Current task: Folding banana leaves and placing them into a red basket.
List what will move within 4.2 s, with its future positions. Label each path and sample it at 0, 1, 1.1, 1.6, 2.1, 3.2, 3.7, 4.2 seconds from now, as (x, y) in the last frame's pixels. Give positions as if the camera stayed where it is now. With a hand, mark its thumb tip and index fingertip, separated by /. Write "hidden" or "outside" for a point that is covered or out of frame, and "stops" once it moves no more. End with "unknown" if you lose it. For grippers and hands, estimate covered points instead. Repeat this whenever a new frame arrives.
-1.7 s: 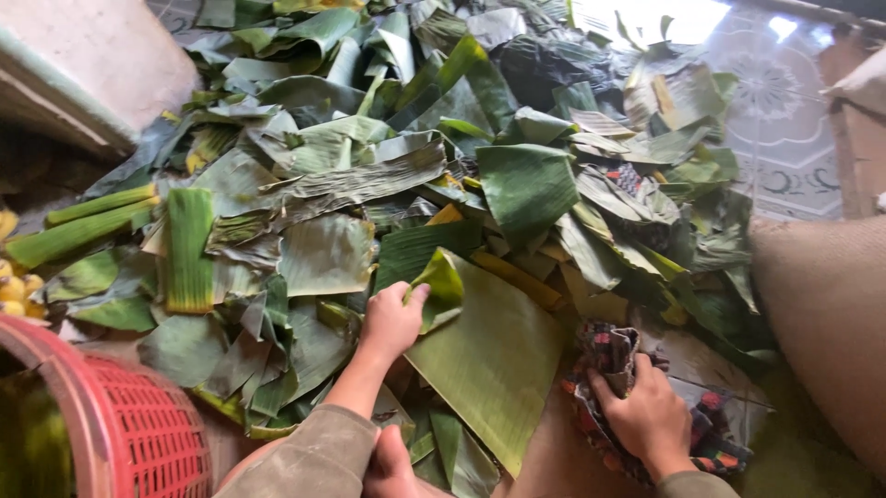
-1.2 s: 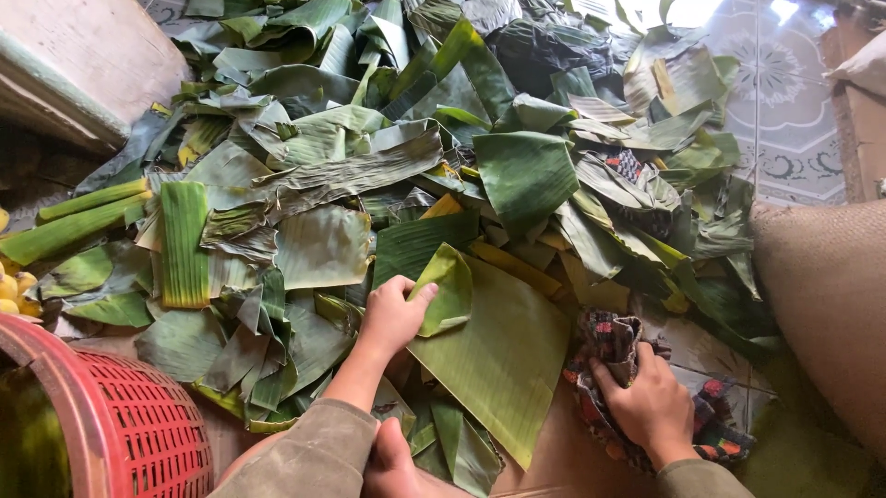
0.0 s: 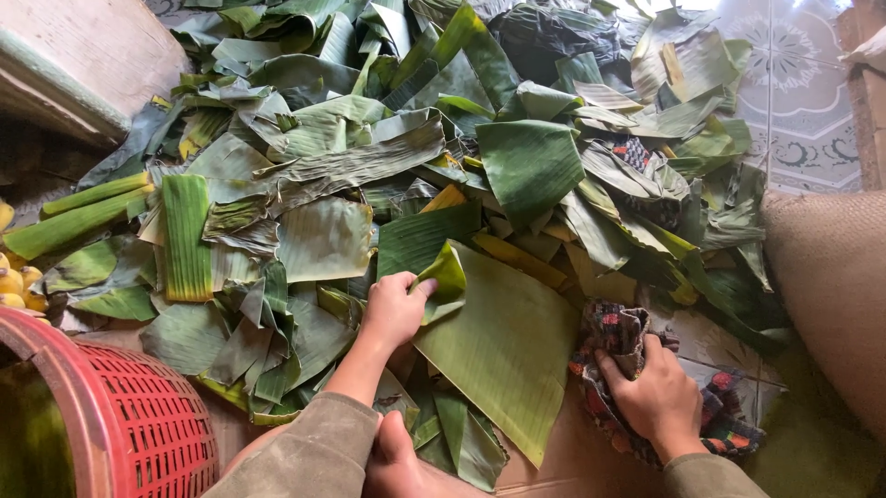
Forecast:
multicolored checked cloth: (642, 379) (643, 377) (645, 379) (646, 379) (645, 381) (649, 379) (688, 314) (510, 382)
large yellow-green banana leaf: (496, 343) (494, 345) (502, 359) (501, 363) (500, 370) (500, 364) (515, 354) (487, 320)
left hand: (428, 285)/(423, 300) (414, 274)/(414, 301) (426, 297)/(432, 310) (445, 292)/(431, 313) (449, 288)/(418, 322) (435, 323)/(408, 333) (435, 329)/(418, 352) (423, 331)/(418, 341)
right hand: (602, 358)/(636, 361) (601, 359)/(636, 358) (601, 360)/(636, 359) (602, 358)/(639, 357) (603, 360)/(638, 357) (605, 357)/(639, 359) (688, 312)/(723, 311) (499, 405)/(496, 353)

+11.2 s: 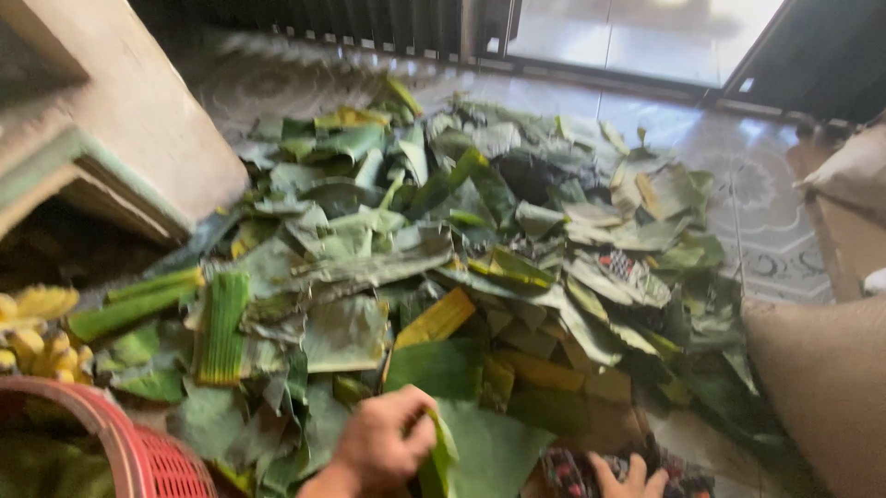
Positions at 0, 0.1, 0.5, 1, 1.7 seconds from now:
multicolored checked cloth: hidden (627, 486) (646, 487) stops
rounded dark green banana leaf with pale underside: (485, 451) (441, 444) (394, 433) (405, 449) (392, 437)
left hand: (424, 431)/(429, 425) (369, 417)/(372, 426) (324, 425)/(319, 387) (358, 439)/(357, 431) (352, 410)/(345, 385)

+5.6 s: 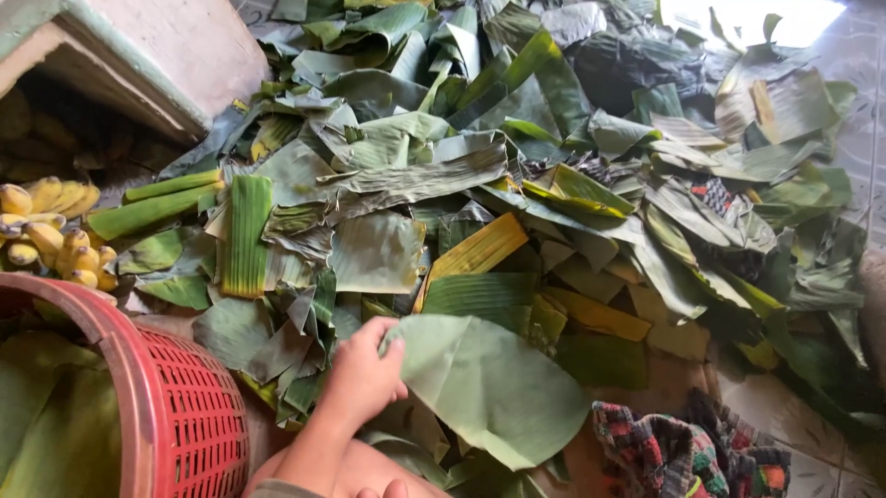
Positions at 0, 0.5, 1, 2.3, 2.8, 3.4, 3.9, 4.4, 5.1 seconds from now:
multicolored checked cloth: (685, 451) (685, 451) (685, 451) (685, 451) (695, 451) (519, 369) (699, 475) (658, 388) (666, 409)
rounded dark green banana leaf with pale underside: (487, 387) (500, 373) (500, 388) (497, 377) (507, 379) (497, 402) (505, 355) (529, 379) (536, 386)
left hand: (395, 348)/(403, 336) (437, 360)/(443, 332) (429, 349)/(434, 341) (431, 357)/(412, 357) (427, 351)/(423, 345) (433, 364)/(428, 375) (432, 355)/(449, 334) (453, 427)/(478, 425) (457, 420)/(469, 417)

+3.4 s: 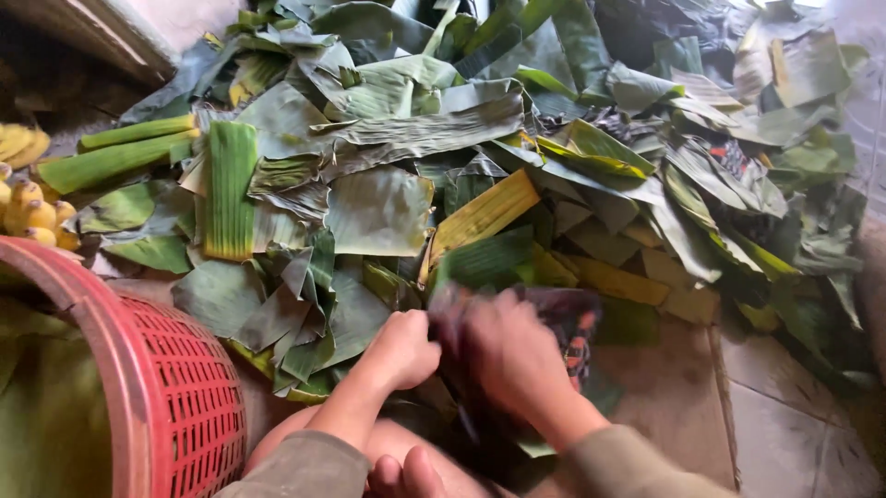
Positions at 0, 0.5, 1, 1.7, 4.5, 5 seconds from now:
multicolored checked cloth: (526, 346) (701, 444) (677, 366) (670, 381) (751, 441) (751, 441)
rounded dark green banana leaf with pale underside: (505, 380) (527, 338) (537, 357) (544, 364) hidden hidden
left hand: (438, 344)/(432, 355) (447, 340)/(467, 318) (461, 407)/(485, 403) (464, 400)/(476, 397) (488, 373)/(489, 363) (482, 384)/(481, 378)
right hand: (481, 353)/(490, 320) (656, 475)/(652, 419) (640, 388)/(630, 354) (656, 394)/(672, 355) unknown

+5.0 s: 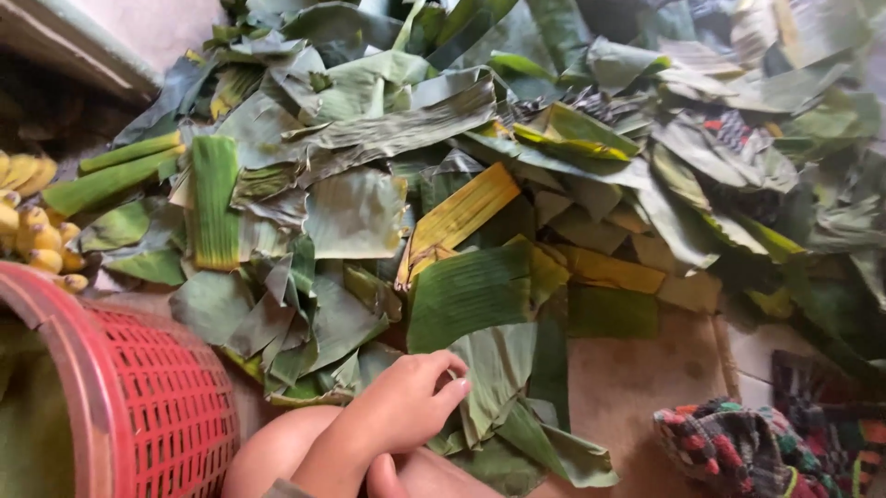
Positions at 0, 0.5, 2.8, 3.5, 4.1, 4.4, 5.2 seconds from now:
small pale ribbed banana leaf: (493, 373) (493, 373) (478, 316) (420, 324) (558, 435) (518, 430) (459, 337)
left hand: (459, 388)/(462, 380) (458, 394)/(458, 384) (449, 315)/(448, 312) (383, 333)/(389, 330) (497, 481)/(473, 444) (474, 456)/(472, 442) (422, 346)/(415, 322)

